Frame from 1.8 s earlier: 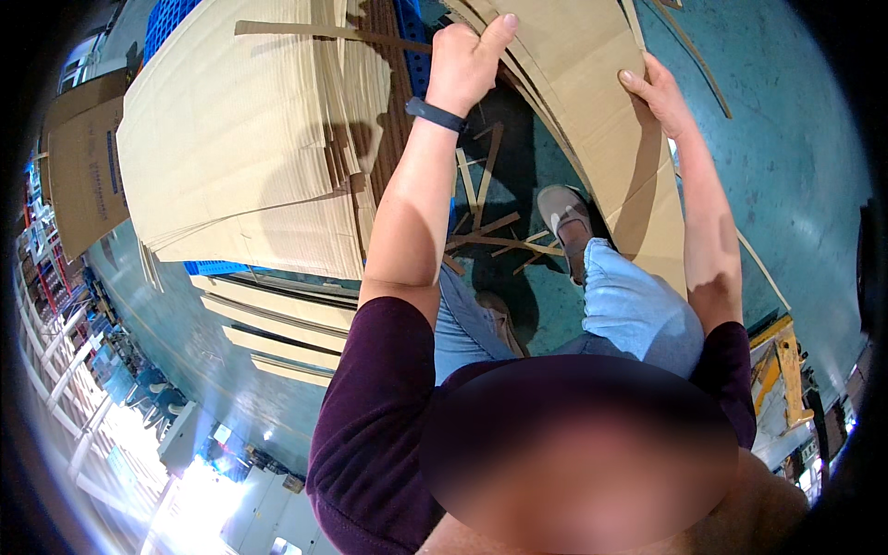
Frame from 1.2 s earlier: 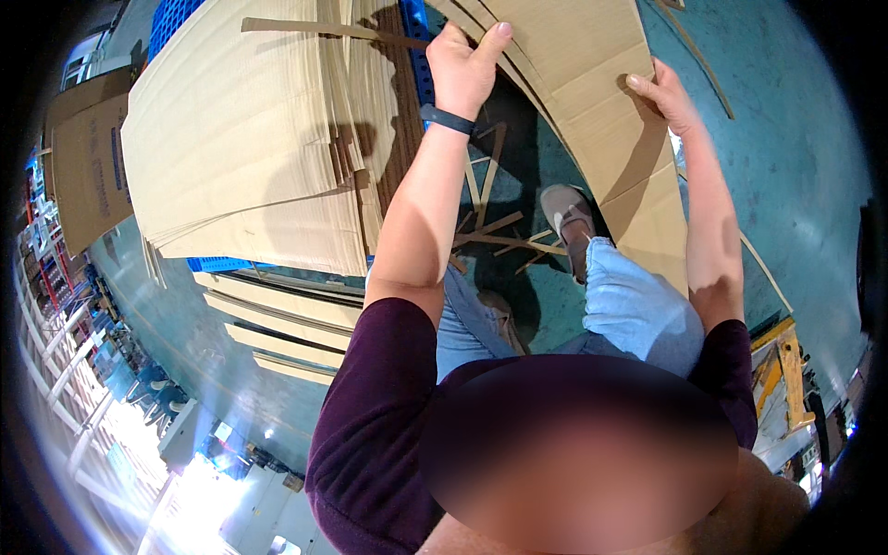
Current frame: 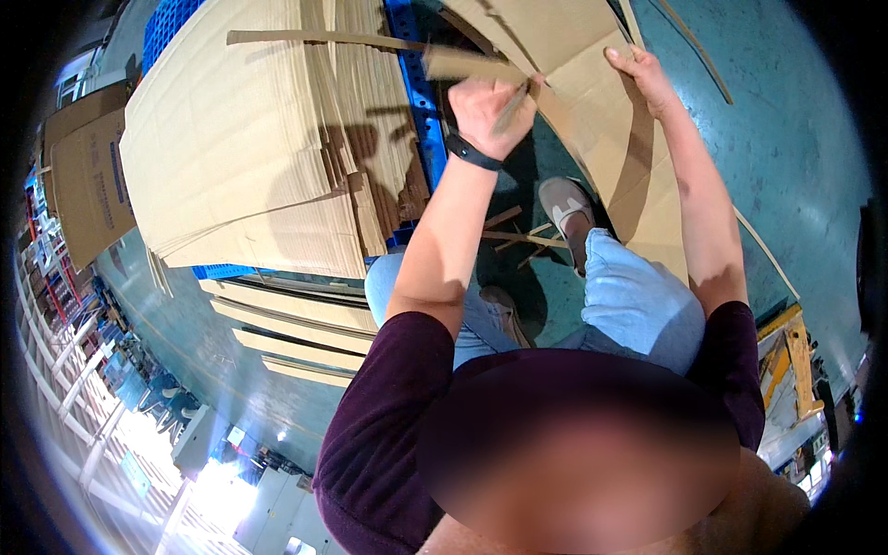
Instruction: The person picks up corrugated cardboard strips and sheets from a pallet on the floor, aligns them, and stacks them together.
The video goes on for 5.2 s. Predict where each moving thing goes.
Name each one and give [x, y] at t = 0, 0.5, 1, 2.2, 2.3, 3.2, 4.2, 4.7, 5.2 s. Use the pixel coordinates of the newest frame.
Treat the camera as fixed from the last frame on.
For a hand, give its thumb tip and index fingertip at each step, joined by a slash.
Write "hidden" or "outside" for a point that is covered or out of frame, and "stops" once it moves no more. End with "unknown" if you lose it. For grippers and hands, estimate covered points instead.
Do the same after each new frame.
bundle of long cardboard sheets: [590, 83] [592, 86] [609, 88] [626, 107] [635, 110] [636, 113] [634, 126] [658, 129] [628, 105]
thin cardboard trim strip: [486, 68] [508, 78] [460, 107] hidden hidden hidden hidden hidden hidden
thin cardboard trim strip: hidden hidden hidden [532, 69] [523, 77] [544, 159] hidden hidden hidden
left hand: [540, 79]/[520, 81] [564, 119]/[550, 116] [589, 139]/[581, 135] [560, 79]/[559, 77] [555, 81]/[555, 79] [610, 145]/[592, 149] [611, 163]/[586, 165] [593, 168]/[584, 134] [596, 88]/[586, 90]
right hand: [608, 51]/[613, 48] [602, 50]/[618, 44] [615, 38]/[617, 39] [638, 78]/[644, 70] [646, 73]/[654, 68] [633, 37]/[632, 26] [611, 44]/[610, 34] [676, 16]/[686, 15] unknown

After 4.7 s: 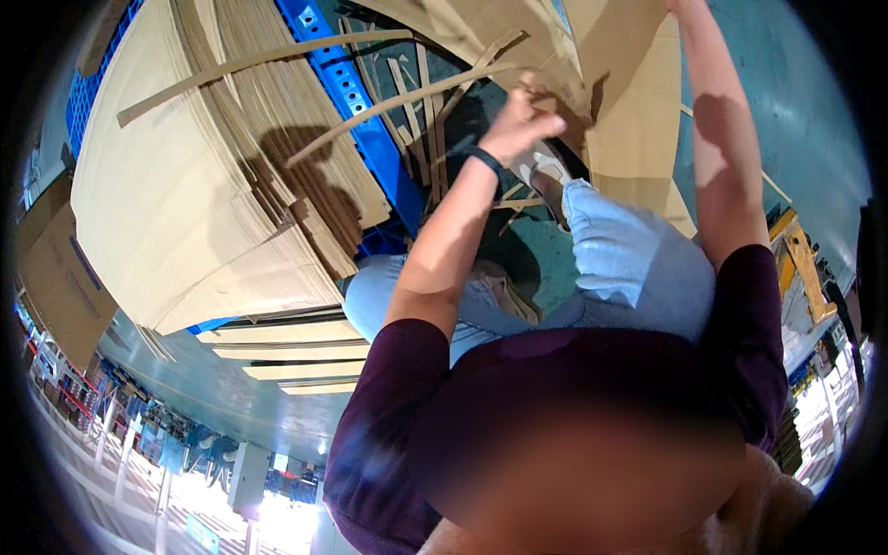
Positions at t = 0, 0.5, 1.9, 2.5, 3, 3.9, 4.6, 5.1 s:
bundle of long cardboard sheets: [617, 62] [580, 44] [558, 89] [564, 84] [547, 89] [535, 95] [493, 97] [509, 91]
thin cardboard trim strip: hidden hidden [498, 164] [498, 178] [469, 173] [446, 194] [421, 210] [426, 183]
left hand: [554, 118]/[536, 82] [538, 33]/[526, 37] [524, 78]/[501, 100] [510, 107]/[510, 93] [504, 97]/[499, 98] [484, 91]/[479, 99] [438, 88]/[433, 88] [456, 83]/[446, 69]

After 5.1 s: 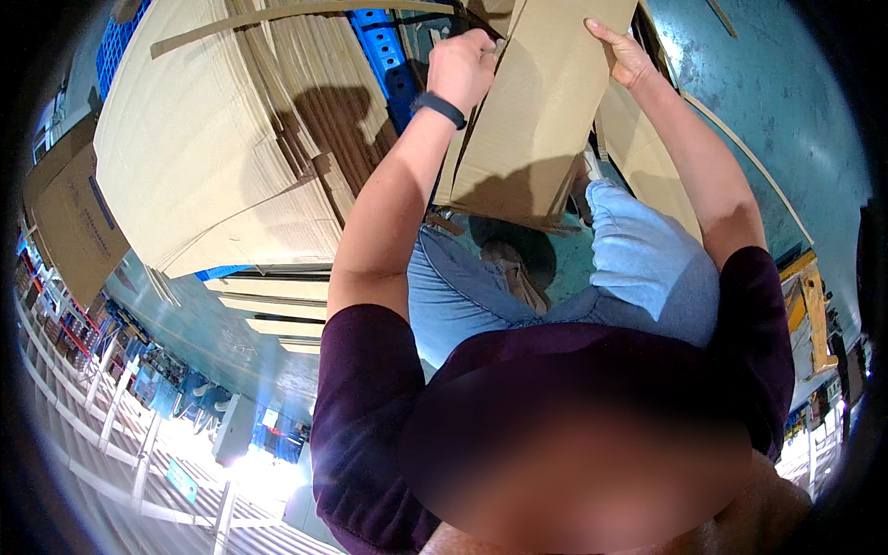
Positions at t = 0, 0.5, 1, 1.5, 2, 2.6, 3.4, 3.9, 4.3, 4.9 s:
bundle of long cardboard sheets: [548, 76] [571, 63] [582, 54] [540, 38] [540, 36] [541, 35] [562, 33] [557, 39] stops
thin cardboard trim strip: [454, 155] [422, 110] hidden hidden hidden hidden hidden hidden hidden hidden
left hand: [496, 59]/[487, 45] [372, 59]/[365, 51] [521, 137]/[508, 104] [510, 105]/[501, 94] [509, 111]/[515, 107] [524, 147]/[534, 166] [465, 89]/[437, 72] [492, 109]/[478, 97] [493, 123]/[485, 118] [498, 118]/[483, 112]
right hand: [586, 22]/[580, 17] [616, 11]/[611, 5] outside outside outside outside [615, 6]/[606, 5] [577, 35]/[574, 32] [560, 57]/[560, 51] [557, 65]/[564, 57]

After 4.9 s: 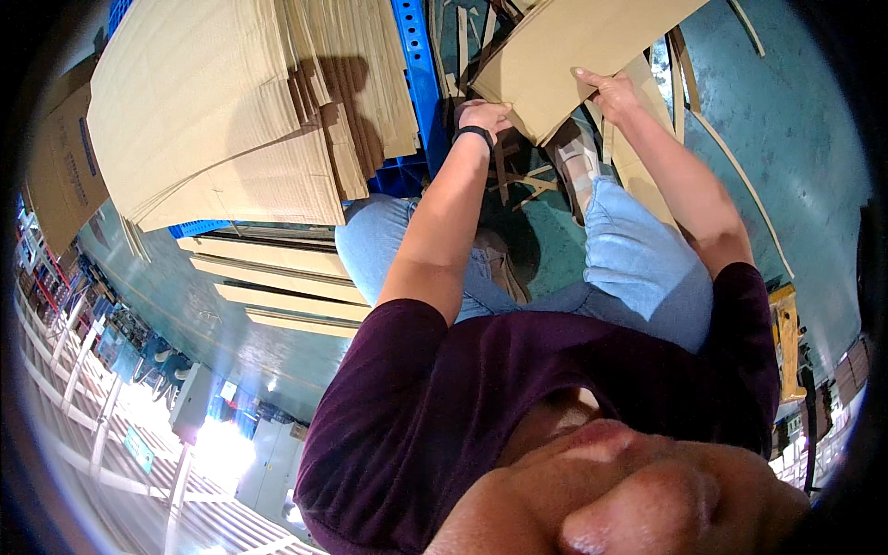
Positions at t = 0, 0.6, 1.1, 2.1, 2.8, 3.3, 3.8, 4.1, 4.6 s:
bundle of long cardboard sheets: [583, 42] [574, 20] [600, 16] [602, 79] [577, 75] [532, 60] [539, 66] [535, 48] outside
thin cardboard trim strip: hidden hidden hidden [526, 137] [470, 167] hidden hidden hidden hidden
left hand: [509, 103]/[493, 96] [517, 50]/[506, 44] [498, 151]/[502, 113] [561, 56]/[563, 52] [524, 76]/[530, 65] [497, 26]/[452, 2] [526, 56]/[509, 28] outside outside
right hand: [579, 62]/[586, 56] [615, 12]/[604, 4] [637, 19]/[628, 9] [641, 37]/[617, 27] [609, 32]/[593, 18] [560, 59]/[551, 38] [552, 15]/[563, 15] [558, 11]/outside outside

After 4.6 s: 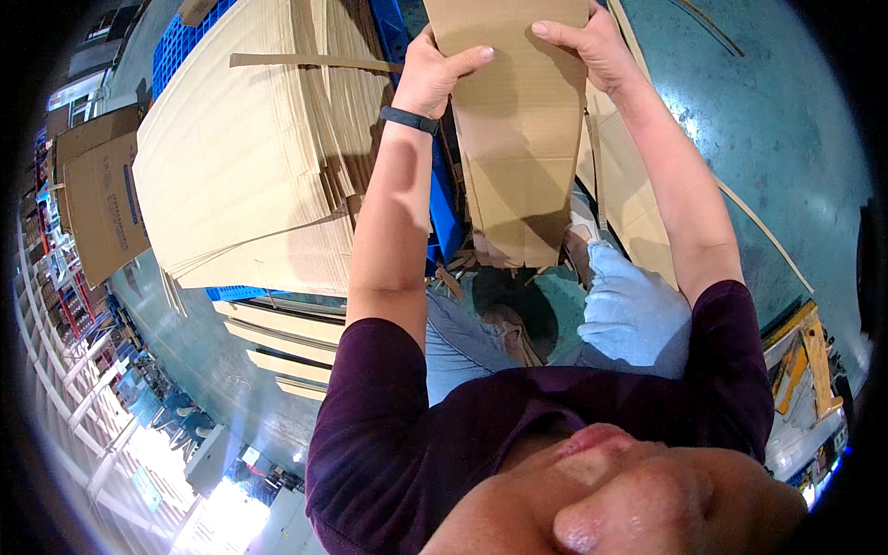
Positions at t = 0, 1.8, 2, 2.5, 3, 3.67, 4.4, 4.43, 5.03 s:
bundle of long cardboard sheets: [513, 76] [123, 237] [141, 287] [217, 286] [214, 339] [220, 245] [217, 279] [222, 276] [295, 288]
left hand: [485, 49]/[469, 17] [77, 267]/[70, 226] [135, 287]/[130, 275] [228, 287]/[233, 275] [215, 374]/[209, 365] [214, 265]/[208, 269] [200, 329]/[185, 295] [203, 325]/[188, 291] [266, 290]/[263, 284]

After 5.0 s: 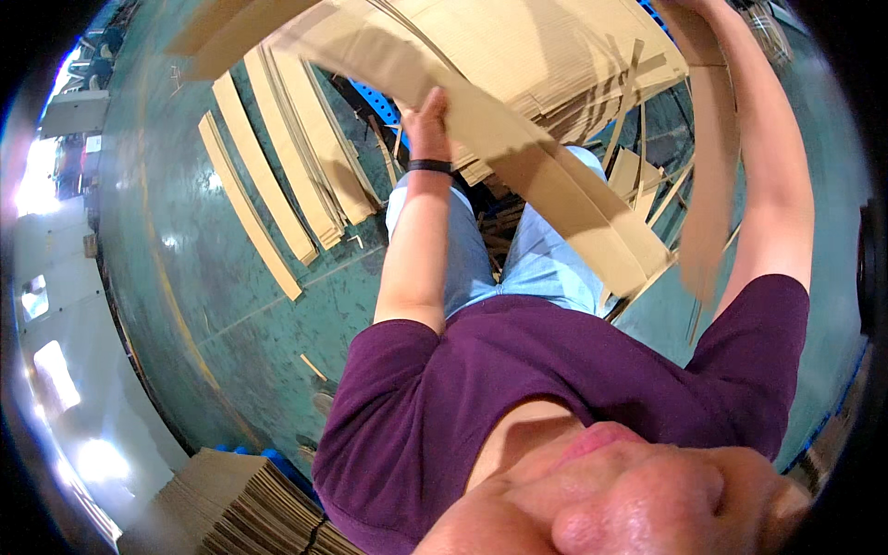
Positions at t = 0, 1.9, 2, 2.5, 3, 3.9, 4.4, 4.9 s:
bundle of long cardboard sheets: [479, 125] [437, 158] [448, 123] [486, 75] [509, 39] [437, 113] [503, 124] [475, 142]
small bent cardboard scrap: hidden hidden hidden hidden hidden hidden [351, 265] [342, 338]
left hand: [441, 88]/[435, 79] [182, 61]/[179, 54] outside [490, 80]/[463, 61] [474, 82]/[474, 42] [312, 218]/[324, 197] [339, 262]/[330, 255] [391, 262]/[376, 243]

